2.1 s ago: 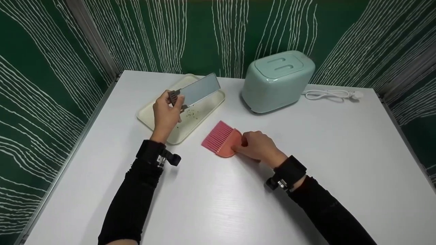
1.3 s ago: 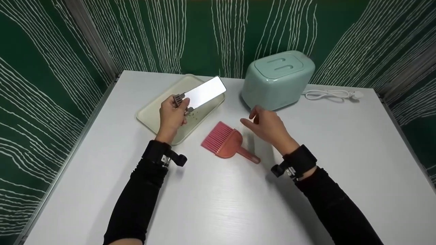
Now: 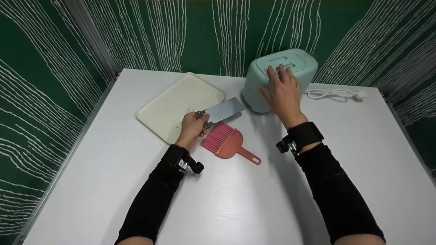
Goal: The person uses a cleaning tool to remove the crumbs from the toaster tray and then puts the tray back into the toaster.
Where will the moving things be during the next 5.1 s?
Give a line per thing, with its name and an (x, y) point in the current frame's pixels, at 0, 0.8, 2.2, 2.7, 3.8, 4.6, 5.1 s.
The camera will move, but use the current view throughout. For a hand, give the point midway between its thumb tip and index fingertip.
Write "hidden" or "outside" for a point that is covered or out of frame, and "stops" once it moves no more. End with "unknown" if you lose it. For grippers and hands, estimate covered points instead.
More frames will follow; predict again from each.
metal toaster crumb tray: (221, 112) (228, 112) (232, 110) (234, 109) (236, 108) stops
left hand: (216, 116) (224, 116) (230, 113) (233, 112) stops

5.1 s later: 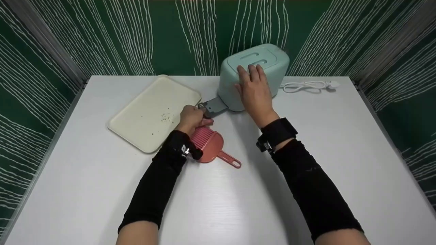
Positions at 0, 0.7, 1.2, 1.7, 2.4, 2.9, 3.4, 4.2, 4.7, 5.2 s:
left hand: (212, 110) (215, 109) (218, 107) (221, 107) (222, 106) (224, 106) (224, 105) (227, 105) stops

